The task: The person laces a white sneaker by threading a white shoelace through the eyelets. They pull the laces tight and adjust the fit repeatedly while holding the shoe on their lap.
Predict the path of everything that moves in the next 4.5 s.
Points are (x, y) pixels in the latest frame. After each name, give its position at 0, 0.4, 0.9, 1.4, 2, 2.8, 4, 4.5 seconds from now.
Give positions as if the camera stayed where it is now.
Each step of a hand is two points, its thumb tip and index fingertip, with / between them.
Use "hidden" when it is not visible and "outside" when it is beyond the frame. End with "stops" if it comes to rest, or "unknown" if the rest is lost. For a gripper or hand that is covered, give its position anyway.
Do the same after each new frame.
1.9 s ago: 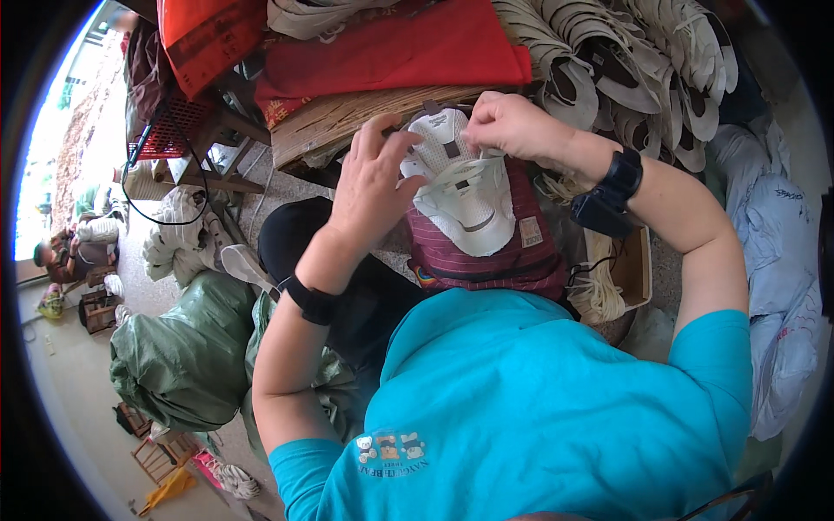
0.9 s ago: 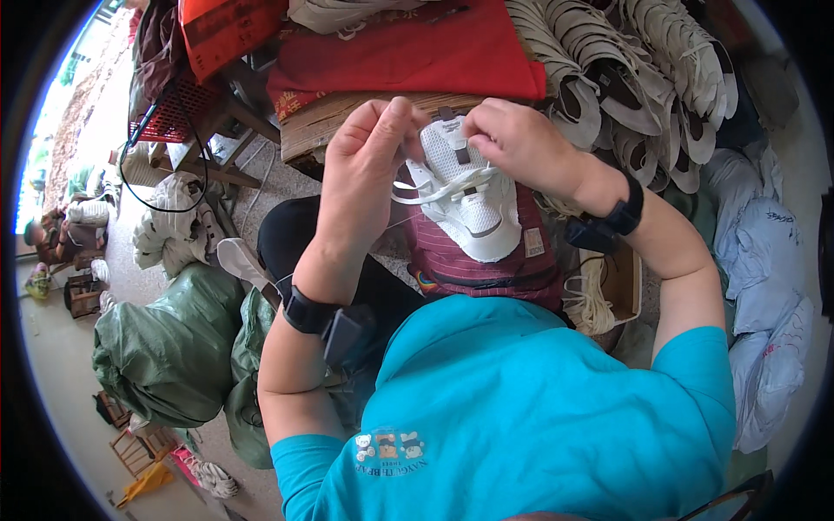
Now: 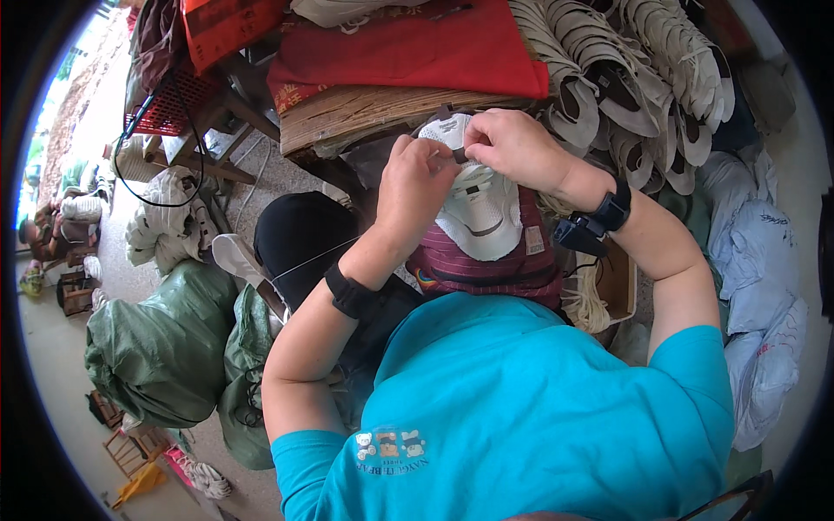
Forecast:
left hand: (452, 167)/(445, 157) (441, 164)/(431, 158) (410, 150)/(426, 147) (444, 161)/(439, 158) (449, 160)/(444, 158) (456, 182)/(447, 172) (432, 166)/(431, 149) (396, 162)/(390, 163)
right hand: (475, 150)/(476, 138) (468, 150)/(458, 137) (374, 85)/(366, 75) (424, 68)/(420, 54) (490, 160)/(489, 148) (484, 149)/(487, 145) (499, 172)/(500, 157) (492, 176)/(492, 169)

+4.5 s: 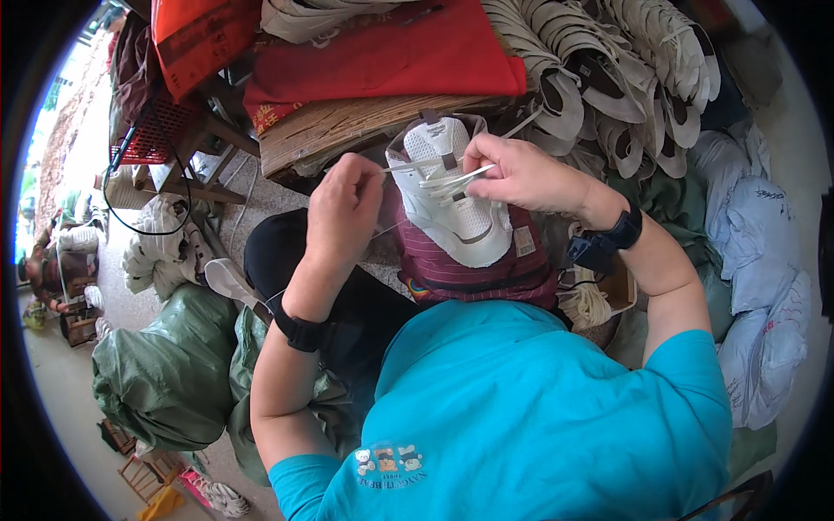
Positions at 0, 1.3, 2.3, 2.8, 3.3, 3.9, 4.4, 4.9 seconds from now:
left hand: (376, 175)/(370, 176) (227, 224)/(235, 218) (200, 222)/(208, 213) (435, 178)/(424, 173) (426, 178)/(427, 164) (245, 173)/(256, 158) (221, 183)/(232, 163) (390, 166)/(396, 153)
right hand: (474, 180)/(474, 173) (505, 138)/(506, 135) (541, 120)/(524, 132) (603, 51)/(580, 41) (614, 62)/(597, 53) (689, 81)/(677, 68) (548, 116)/(539, 106) (489, 152)/(491, 145)

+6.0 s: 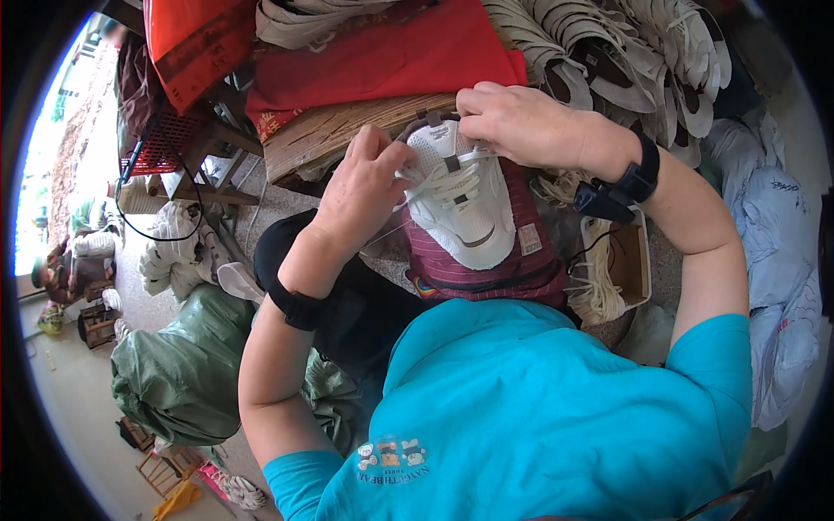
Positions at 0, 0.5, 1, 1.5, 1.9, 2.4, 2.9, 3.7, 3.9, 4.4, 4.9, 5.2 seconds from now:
white shoelace: (452, 180) (452, 177) (453, 176) (424, 192) (447, 179) (450, 174) (445, 172) (451, 171) stops
left hand: (406, 178)/(407, 159) (419, 172)/(404, 174) (413, 147)/(415, 168) (393, 77)/(415, 97) (443, 146)/(453, 132) (436, 158)/(441, 142) (393, 124)/(409, 123) (348, 159)/(370, 165) (365, 167)/(385, 179) (393, 172)/(389, 179) (403, 173)/(393, 179) (406, 172)/(398, 162)
right hand: (491, 147)/(474, 133) (456, 141)/(480, 150) (464, 143)/(478, 148) (434, 162)/(429, 163) (423, 112)/(412, 121) (421, 100)/(405, 117) (450, 63)/(427, 59) (492, 140)/(494, 136) (488, 140)/(484, 127) (488, 139)/(475, 126) (486, 143)/(481, 136) (461, 130)/(477, 139)

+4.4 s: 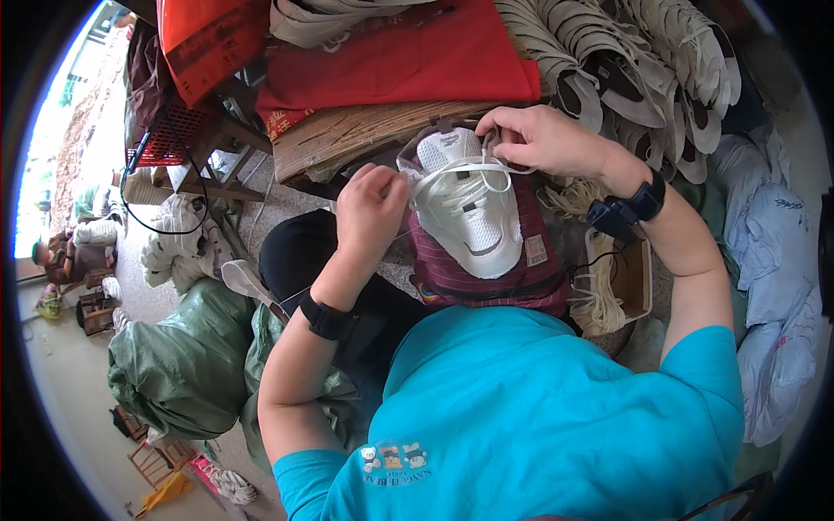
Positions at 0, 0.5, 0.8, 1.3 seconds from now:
left hand: (403, 177)/(398, 184) (413, 178)/(402, 184) (416, 178)/(408, 167) (425, 127)/(415, 133)
right hand: (499, 148)/(487, 135) (497, 153)/(492, 145) (472, 139)/(488, 148) (449, 99)/(458, 106)

